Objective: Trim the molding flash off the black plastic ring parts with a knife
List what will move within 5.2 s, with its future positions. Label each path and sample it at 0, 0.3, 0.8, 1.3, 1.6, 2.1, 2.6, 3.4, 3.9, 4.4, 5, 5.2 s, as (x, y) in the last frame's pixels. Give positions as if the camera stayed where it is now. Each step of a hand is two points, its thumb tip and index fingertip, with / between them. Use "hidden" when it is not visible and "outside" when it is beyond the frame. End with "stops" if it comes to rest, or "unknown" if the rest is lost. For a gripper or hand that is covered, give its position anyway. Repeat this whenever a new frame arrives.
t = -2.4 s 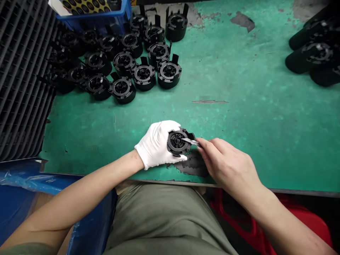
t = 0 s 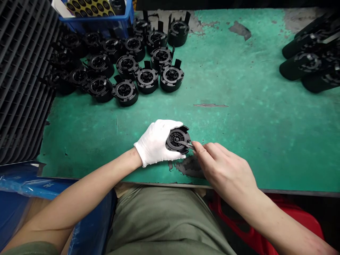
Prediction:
black plastic ring part: (177, 140) (177, 139) (177, 139) (175, 138) (174, 137) (175, 137) (174, 138) (176, 143) (176, 148) stops
slim metal trimming knife: (192, 147) (194, 144) (191, 142) (203, 140) (195, 136) (190, 136) (193, 138) (206, 151) (190, 157) (191, 157) (191, 158) (199, 158)
left hand: (185, 155)/(185, 127) (185, 155)/(182, 126) (186, 156)/(184, 128) (180, 156)/(175, 120) (178, 156)/(178, 121) (179, 155)/(179, 124) (179, 155)/(179, 123) (174, 165)/(179, 119) (187, 168)/(176, 137) (185, 167)/(176, 136) (186, 166)/(176, 138) (187, 167)/(177, 133)
right hand: (202, 153)/(196, 144) (200, 150)/(198, 142) (211, 145)/(196, 140) (209, 147)/(202, 137) (217, 137)/(207, 140) (208, 139)/(204, 144) (196, 141)/(197, 139) (203, 156)/(198, 145) (193, 162)/(191, 152) (193, 162)/(192, 152) (192, 164)/(191, 153) (199, 163)/(194, 151)

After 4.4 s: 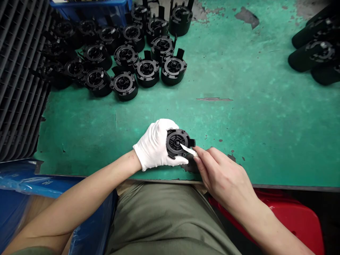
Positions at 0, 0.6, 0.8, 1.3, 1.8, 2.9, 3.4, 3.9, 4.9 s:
black plastic ring part: (178, 143) (178, 143) (178, 142) (164, 132) (168, 134) (166, 135) stops
slim metal trimming knife: (193, 153) (194, 154) (203, 154) (213, 134) (186, 122) (178, 123) stops
left hand: (188, 163)/(178, 132) (189, 163)/(178, 134) (189, 163)/(179, 129) (160, 136)/(153, 103) (169, 148)/(171, 107) (159, 142)/(175, 109) stops
right hand: (196, 159)/(194, 148) (195, 160)/(194, 149) (203, 160)/(197, 146) (210, 142)/(208, 131) (191, 125)/(187, 120) (183, 121)/(178, 120) (185, 122)/(178, 121) (187, 120)/(177, 120) (189, 116)/(177, 122)

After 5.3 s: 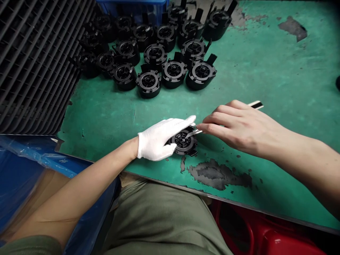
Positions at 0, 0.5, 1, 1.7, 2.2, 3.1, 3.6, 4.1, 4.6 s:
black plastic ring part: (184, 140) (184, 141) (184, 142) (183, 141) (170, 141) (171, 140) (171, 141) (178, 146) (178, 145)
slim metal trimming knife: (198, 131) (208, 133) (202, 139) (230, 128) (215, 136) (187, 133) (195, 134) (194, 148) (190, 148)
left hand: (174, 144)/(199, 117) (180, 147)/(199, 118) (192, 161)/(197, 119) (185, 156)/(184, 118) (179, 130)/(182, 108) (177, 161)/(178, 124) (177, 160)/(179, 124) (186, 167)/(182, 133) (187, 166)/(182, 135)
right hand: (212, 126)/(199, 130) (216, 137)/(211, 134) (226, 143)/(210, 146) (234, 139)/(232, 130) (220, 144)/(214, 135) (192, 135)/(191, 132) (198, 137)/(195, 134) (199, 157)/(193, 148) (204, 158)/(189, 148)

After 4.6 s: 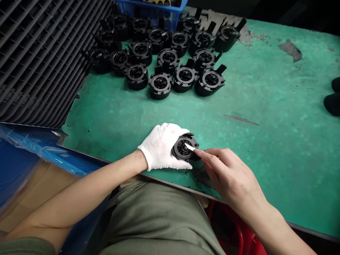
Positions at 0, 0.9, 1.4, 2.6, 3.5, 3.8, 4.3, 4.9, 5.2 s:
black plastic ring part: (185, 147) (185, 147) (185, 148) (184, 143) (187, 140) stops
slim metal trimming knife: (197, 151) (198, 150) (200, 146) (223, 137) (200, 138) (200, 138) (199, 138) (201, 141) (202, 143)
left hand: (192, 168)/(188, 138) (192, 167)/(190, 140) (192, 169)/(187, 142) (186, 144)/(173, 105) (187, 157)/(194, 123) stops
right hand: (209, 161)/(196, 151) (209, 163)/(198, 152) (219, 150)/(202, 146) (221, 142)/(218, 130) (213, 136)/(200, 135) (211, 136)/(197, 136) (210, 135)/(196, 136) (218, 140)/(199, 138) (216, 147)/(204, 142)

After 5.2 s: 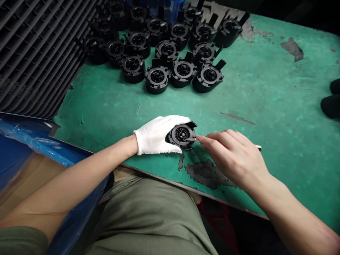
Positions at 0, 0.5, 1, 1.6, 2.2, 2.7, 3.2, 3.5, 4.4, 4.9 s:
slim metal trimming knife: (197, 140) (197, 141) (196, 142) (200, 144) (197, 144) (196, 147) (202, 142) (200, 142) (202, 143) (217, 135)
left hand: (181, 152)/(190, 121) (181, 151)/(190, 121) (181, 151)/(190, 121) (181, 151)/(190, 125) (183, 152)/(190, 126) (182, 151)/(189, 125) (183, 153)/(189, 126) (183, 152)/(189, 126) (184, 158)/(189, 124) (174, 142)/(196, 121)
right hand: (211, 144)/(199, 138) (206, 148)/(201, 142) (207, 151)/(198, 144) (208, 151)/(204, 144) (213, 149)/(199, 142) (213, 150)/(198, 146) (211, 148)/(204, 143) (209, 148)/(202, 143) (209, 150)/(204, 144) (219, 143)/(215, 135)

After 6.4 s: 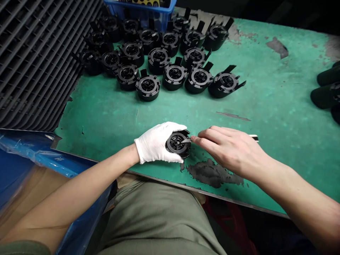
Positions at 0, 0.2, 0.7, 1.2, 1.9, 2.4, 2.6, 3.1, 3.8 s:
right hand: (207, 140)/(195, 143) (206, 142)/(194, 143) (204, 148)/(198, 143) (205, 152)/(197, 146) (203, 150)/(199, 145) (202, 149)/(198, 145) (206, 147)/(197, 142) (204, 140)/(195, 141) (203, 135)/(195, 142)

